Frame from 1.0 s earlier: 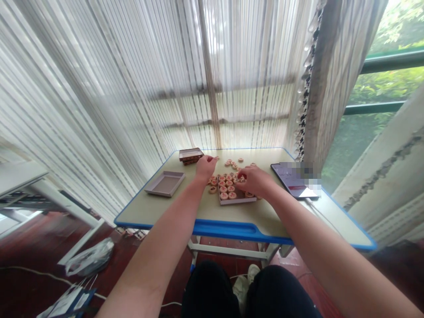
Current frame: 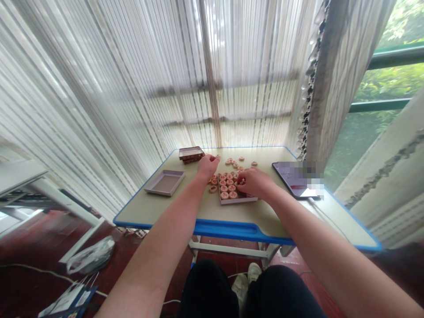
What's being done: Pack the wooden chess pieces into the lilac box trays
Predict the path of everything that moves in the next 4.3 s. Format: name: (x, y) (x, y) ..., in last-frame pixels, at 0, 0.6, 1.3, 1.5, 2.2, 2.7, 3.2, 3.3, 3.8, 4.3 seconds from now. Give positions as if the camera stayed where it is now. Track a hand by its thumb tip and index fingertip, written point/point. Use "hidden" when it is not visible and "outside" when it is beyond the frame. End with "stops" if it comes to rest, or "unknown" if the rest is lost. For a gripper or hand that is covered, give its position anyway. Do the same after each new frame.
left hand: (219, 158)/(217, 161) (218, 159)/(216, 162) (219, 161)/(216, 162) (219, 161)/(217, 163) (215, 163)/(212, 163) (214, 165)/(210, 164) stops
right hand: (237, 185)/(239, 184) (238, 185)/(238, 183) (234, 181)/(233, 181) (234, 180)/(232, 179) (247, 168)/(244, 166) (254, 166)/(251, 161) (254, 169)/(249, 166) (257, 168)/(251, 164) (260, 167)/(255, 165) (256, 170)/(254, 168)

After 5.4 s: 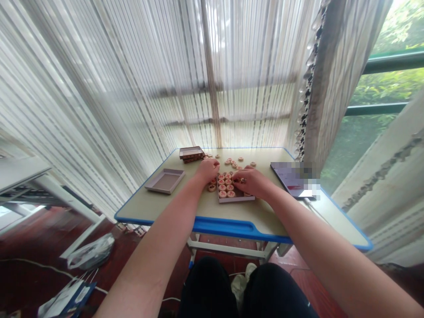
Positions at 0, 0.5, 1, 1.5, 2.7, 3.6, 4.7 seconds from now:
right hand: (235, 184)/(232, 182) (235, 183)/(234, 180) (235, 184)/(235, 182) (247, 173)/(243, 172) (242, 182)/(238, 179) (241, 193)/(236, 196) (242, 186)/(236, 188)

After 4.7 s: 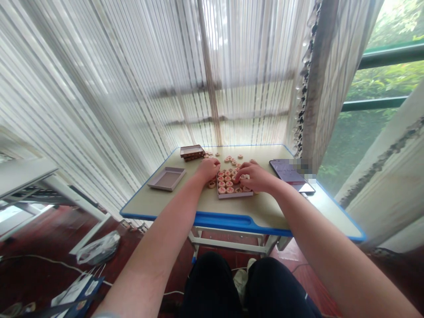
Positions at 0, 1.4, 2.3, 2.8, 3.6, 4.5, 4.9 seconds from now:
round wooden chess piece: hidden hidden hidden (255, 175) (252, 176) (239, 185) (237, 185)
right hand: (240, 181)/(235, 183) (238, 188)/(237, 190) (247, 172)/(241, 171) (256, 177)/(251, 175) (250, 176)/(251, 175) (238, 187)/(236, 185) (237, 188)/(235, 184)

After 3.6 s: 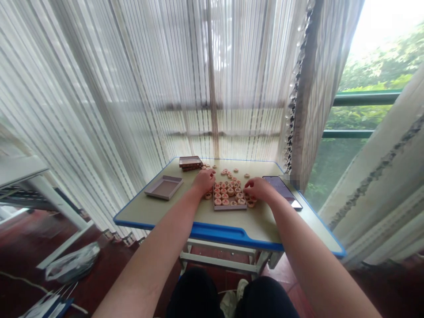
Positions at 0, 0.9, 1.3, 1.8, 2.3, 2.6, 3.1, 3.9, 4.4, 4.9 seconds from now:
round wooden chess piece: (246, 190) (234, 198) (232, 198) (233, 199) (233, 200) (233, 200) hidden hidden hidden hidden
round wooden chess piece: hidden hidden hidden hidden (246, 193) (247, 192) (235, 194) (231, 196) (233, 199) hidden
left hand: (214, 176)/(215, 173) (214, 175)/(215, 175) (214, 174)/(216, 175) (213, 174)/(215, 174) (213, 175)/(215, 175) (213, 175)/(215, 176) (210, 180)/(213, 174) (211, 183)/(213, 178) (212, 183)/(212, 182) (209, 193)/(207, 190)
right hand: (244, 190)/(246, 189) (233, 200)/(232, 198) (233, 200)/(231, 196) (232, 198)/(230, 199) (248, 191)/(245, 190) (247, 193)/(245, 190) (235, 194)/(233, 193) (229, 198)/(233, 197) (249, 188)/(246, 185) (245, 194)/(245, 193)

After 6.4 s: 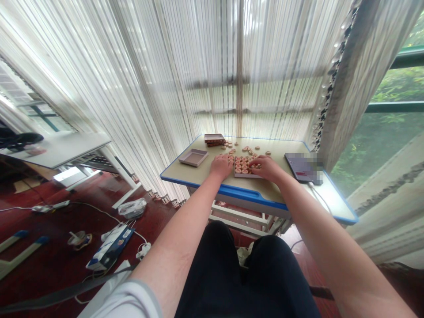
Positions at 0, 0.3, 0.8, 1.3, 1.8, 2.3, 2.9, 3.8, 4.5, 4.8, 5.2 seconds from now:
round wooden chess piece: hidden hidden hidden hidden hidden (271, 164) (270, 165) (255, 167) (254, 168) (256, 167) hidden
right hand: (251, 168)/(249, 166) (251, 168)/(249, 167) (251, 168)/(249, 167) (253, 160)/(251, 159) (255, 159)/(252, 159) (275, 164)/(272, 157) (268, 164)/(270, 163) (253, 171)/(254, 168) (252, 173)/(252, 169) (254, 171)/(253, 167) (258, 164)/(257, 162)

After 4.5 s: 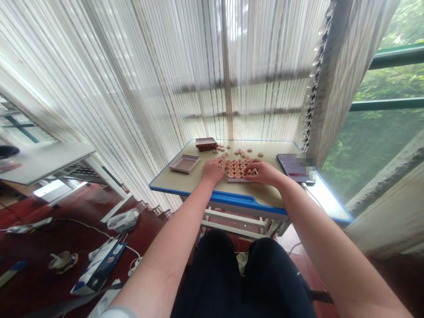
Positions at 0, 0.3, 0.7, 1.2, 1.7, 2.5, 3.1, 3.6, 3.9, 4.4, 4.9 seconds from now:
brown printed box lid: (205, 142) (205, 142) (205, 142) (205, 142) (205, 142) (205, 142) (205, 142) (206, 143) (205, 143) (210, 142) (232, 139)
left hand: (223, 166)/(221, 162) (223, 166)/(221, 164) (223, 165)/(221, 166) (224, 166)/(222, 165) (225, 164)/(226, 162) (223, 162)/(221, 160) (217, 160)/(216, 156) (197, 141)/(197, 140) (198, 144)/(199, 146) (198, 146)/(197, 138) (215, 128)/(214, 123)
right hand: (245, 177)/(245, 173) (247, 175)/(246, 171) (250, 167)/(249, 165) (250, 168)/(249, 165) (261, 172)/(256, 170) (263, 165)/(261, 166) (257, 158)/(255, 157) (211, 144)/(214, 140) (211, 144)/(211, 145) (216, 142)/(216, 138) (246, 126)/(245, 126)

